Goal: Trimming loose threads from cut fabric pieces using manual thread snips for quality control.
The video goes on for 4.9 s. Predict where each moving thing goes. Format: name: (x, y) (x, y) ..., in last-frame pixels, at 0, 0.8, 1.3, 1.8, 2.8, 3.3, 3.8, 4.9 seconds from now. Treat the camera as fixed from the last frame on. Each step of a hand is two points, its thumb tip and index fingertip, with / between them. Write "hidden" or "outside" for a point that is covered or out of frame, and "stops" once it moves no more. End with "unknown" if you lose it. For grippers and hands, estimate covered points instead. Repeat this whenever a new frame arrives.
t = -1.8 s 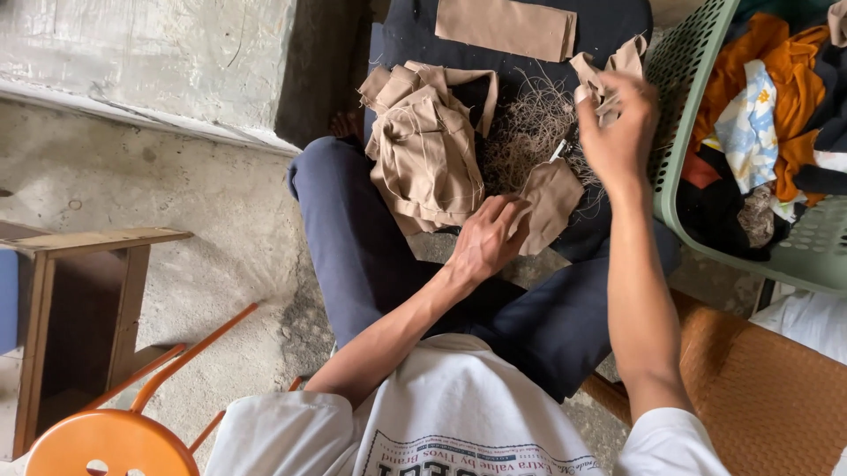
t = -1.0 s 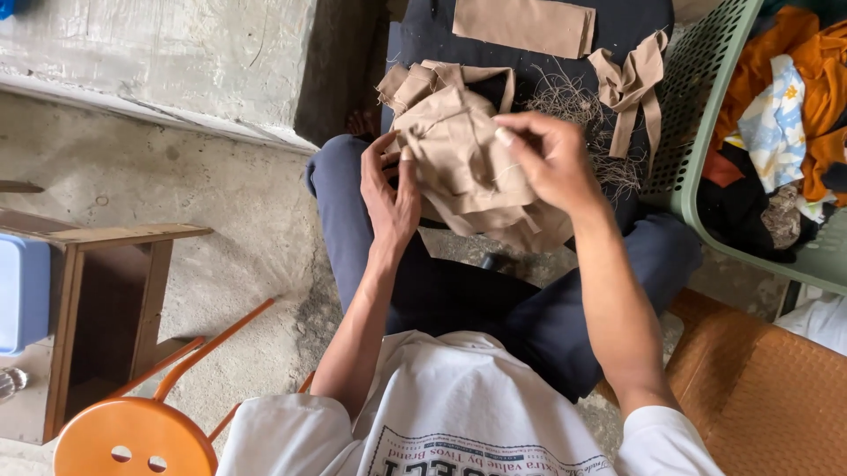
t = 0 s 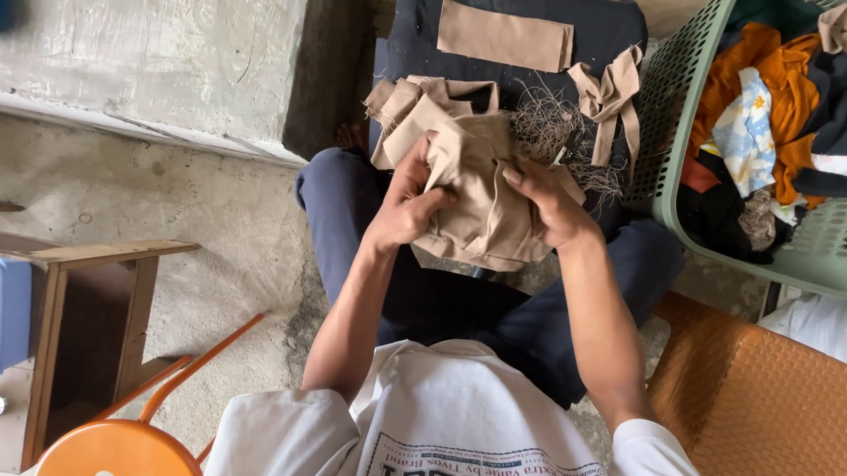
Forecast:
sewn tan pleated pocket: (482, 188) (510, 176) (514, 179) (504, 204) (510, 205) (522, 203) (523, 194) (518, 194)
left hand: (455, 195)/(457, 159) (436, 165)/(448, 157) (435, 155)/(431, 165) (458, 167)/(459, 139) (519, 214)/(511, 158) (513, 200)/(516, 165) (484, 181)/(481, 178) (488, 209)/(482, 222)
right hand: (506, 175)/(485, 155) (579, 169)/(583, 156) (579, 182)/(575, 186) (557, 173)/(565, 153) (529, 181)/(524, 193) (571, 156)/(562, 172) (550, 170)/(576, 156) (552, 183)/(572, 190)

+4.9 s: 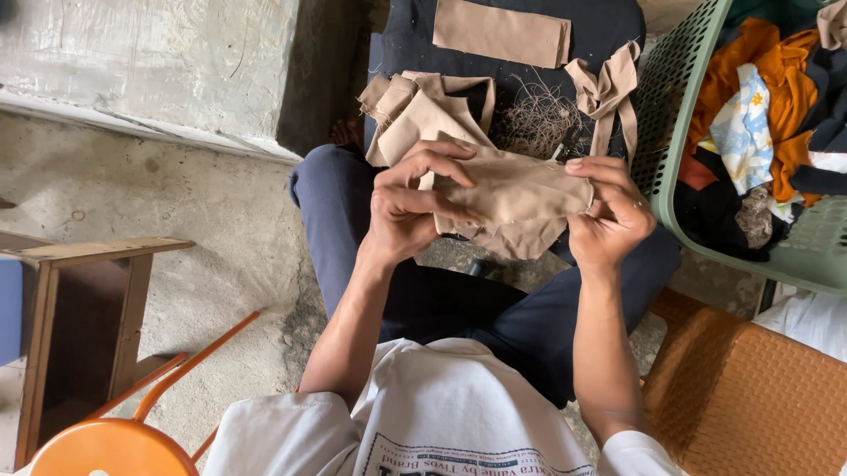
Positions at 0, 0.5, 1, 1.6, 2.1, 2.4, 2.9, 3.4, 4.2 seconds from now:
left hand: (482, 208)/(476, 222) (484, 191)/(442, 104) (435, 222)/(458, 110) (477, 220)/(472, 111) (471, 228)/(480, 120) (470, 223)/(475, 119) (491, 228)/(489, 117) (503, 218)/(493, 114) (501, 229)/(482, 118)
right hand: (548, 182)/(568, 188) (571, 202)/(575, 212) (556, 226)/(553, 228) (565, 205)/(574, 173) (562, 197)/(581, 180) (570, 197)/(588, 189) (546, 213)/(550, 199) (529, 213)/(577, 176) (544, 209)/(543, 198)

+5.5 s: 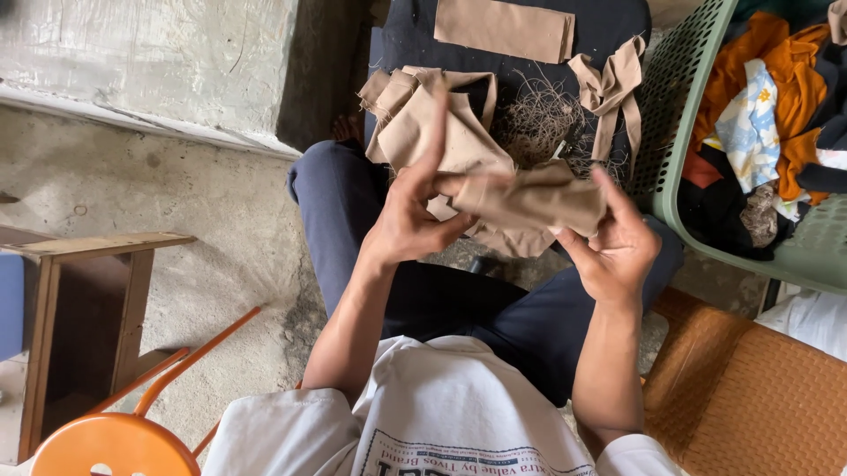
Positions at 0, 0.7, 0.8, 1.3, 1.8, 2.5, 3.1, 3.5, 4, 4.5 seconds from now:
sewn tan pleated pocket: (529, 202) (530, 235) (530, 236) (633, 118) (617, 70) stops
large frayed tan fabric panel: (443, 139) (443, 139) (443, 139) (443, 139) (443, 139) (449, 152) (443, 123) (450, 162) (415, 166) (403, 155)
left hand: (495, 204)/(445, 131) (465, 230)/(466, 249) (451, 246)/(475, 224) (480, 178)/(485, 157) (459, 169)/(433, 116) (446, 140)/(443, 138) (388, 39)/(409, 47) (437, 102)/(459, 85) (399, 115)/(429, 128) (393, 91)/(401, 91)
right hand: (553, 224)/(601, 172) (570, 233)/(585, 260) (576, 246)/(587, 265) (655, 150)/(678, 160) (622, 87)/(641, 104) (495, 173)/(500, 161) (544, 83)/(543, 77) (507, 126)/(513, 70) (450, 123)/(465, 97) (463, 135)/(473, 108)

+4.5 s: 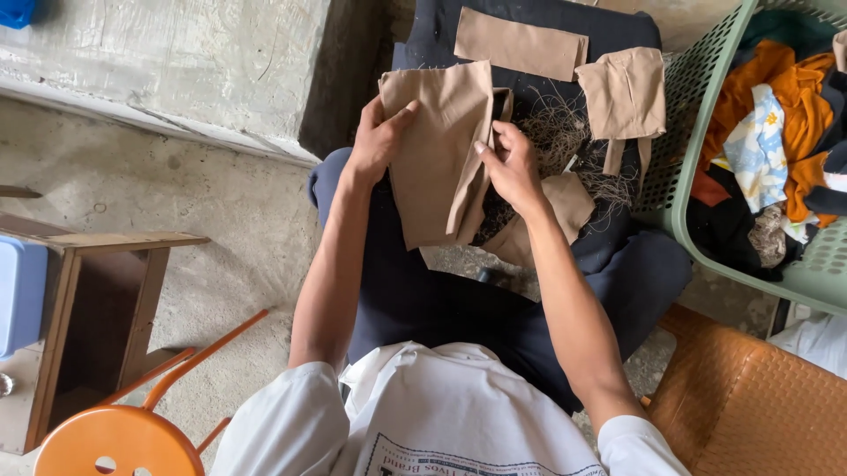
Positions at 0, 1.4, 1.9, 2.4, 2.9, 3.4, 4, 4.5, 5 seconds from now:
large frayed tan fabric panel: (437, 149) (472, 122) stops
flat tan fabric piece with clipped corners: (562, 209) (560, 213) (598, 190) (598, 125) (535, 106) (525, 129) (545, 167) (541, 176) (605, 191)
metal thread snips: (573, 161) (573, 161) (571, 164) (570, 166) (569, 168) (566, 175) (612, 162) (616, 162) (693, 149)
left hand: (416, 101)/(422, 101) (532, 197)/(540, 177) (576, 194)/(550, 204) (569, 137)/(563, 143) (496, 106)/(485, 118) (460, 116)/(491, 113) (482, 157)/(488, 120) (500, 176)/(494, 147) (577, 198)/(560, 183)
right hand: (478, 146)/(489, 121) (562, 182)/(562, 170) (601, 146)/(609, 131) (617, 166)/(620, 160) (578, 159)/(583, 166) (576, 166)/(576, 175) (623, 165)/(617, 170) (640, 146)/(626, 159) (642, 145)/(634, 136)

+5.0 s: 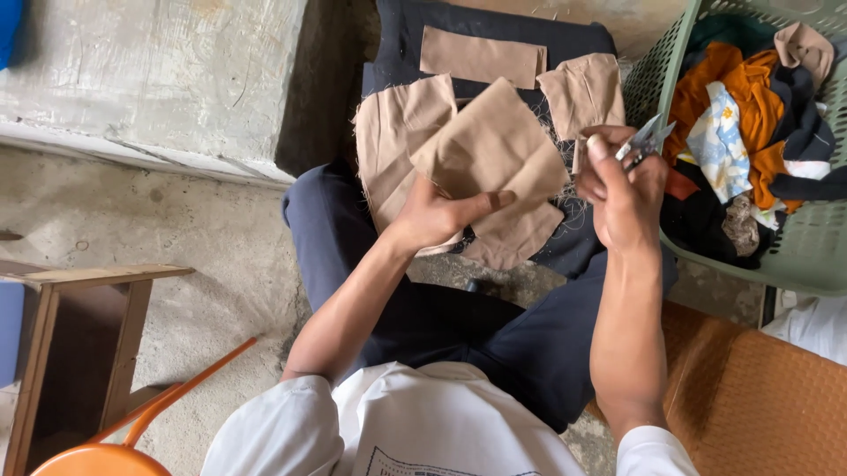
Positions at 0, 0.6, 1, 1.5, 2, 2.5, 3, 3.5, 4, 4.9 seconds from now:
flat tan fabric piece with clipped corners: (492, 152) (522, 59) (554, 28) (568, 2) (566, 45) (547, 74) (542, 87) (540, 81) (556, 64) (575, 69)
metal thread snips: (639, 141) (697, 120) (733, 98) (722, 98) (696, 124) (688, 124) (666, 112) (684, 131) (717, 128) (713, 118)
left hand: (526, 190)/(509, 177) (528, 86)/(531, 53) (576, 85)/(578, 25) (556, 102)/(593, 67) (590, 55)/(552, 40) (568, 128)/(601, 109) (528, 114)/(591, 126) (545, 120)/(593, 117) (554, 125)/(593, 106) (598, 103)/(594, 59)
right hand: (590, 141)/(584, 133) (624, 96)/(616, 105) (648, 82)/(661, 86) (632, 92)/(651, 109) (628, 103)/(645, 92) (622, 99)/(629, 111) (694, 108)/(669, 80) (644, 135)/(649, 123) (665, 126)/(713, 136) (657, 106)/(657, 136)

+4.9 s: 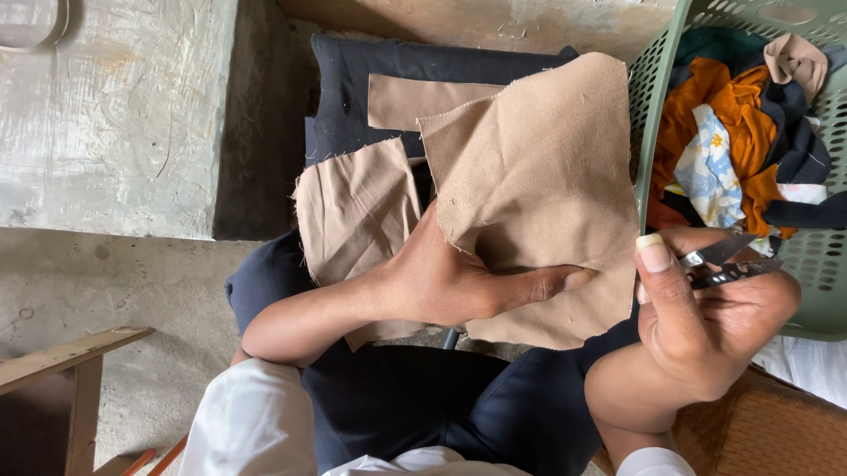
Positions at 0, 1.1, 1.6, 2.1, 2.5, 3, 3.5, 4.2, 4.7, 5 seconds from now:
flat tan fabric piece with clipped corners: (543, 198) (536, 194) (532, 190) (530, 188) (530, 188) (529, 168) (533, 185) (532, 211) stops
metal thread snips: (721, 263) (710, 270) (733, 271) (701, 271) (710, 277) (715, 271) (702, 278) (712, 289) (706, 281) (696, 274)
left hand: (573, 279)/(564, 207) (565, 275)/(562, 210) (556, 265)/(544, 205) (559, 263)/(526, 239) (557, 264)/(531, 218) (567, 279)/(555, 169) (579, 279)/(544, 241) (579, 274)/(555, 198) (577, 277)/(546, 201) (572, 287)/(554, 182)
right hand: (649, 240)/(649, 270) (645, 252)/(641, 270) (671, 253)/(699, 262) (644, 260)/(645, 269) (644, 255)/(662, 283) (649, 254)/(647, 256) (642, 281)/(660, 264) (643, 281)/(721, 284) (637, 261)/(650, 271) (636, 255)/(631, 258)

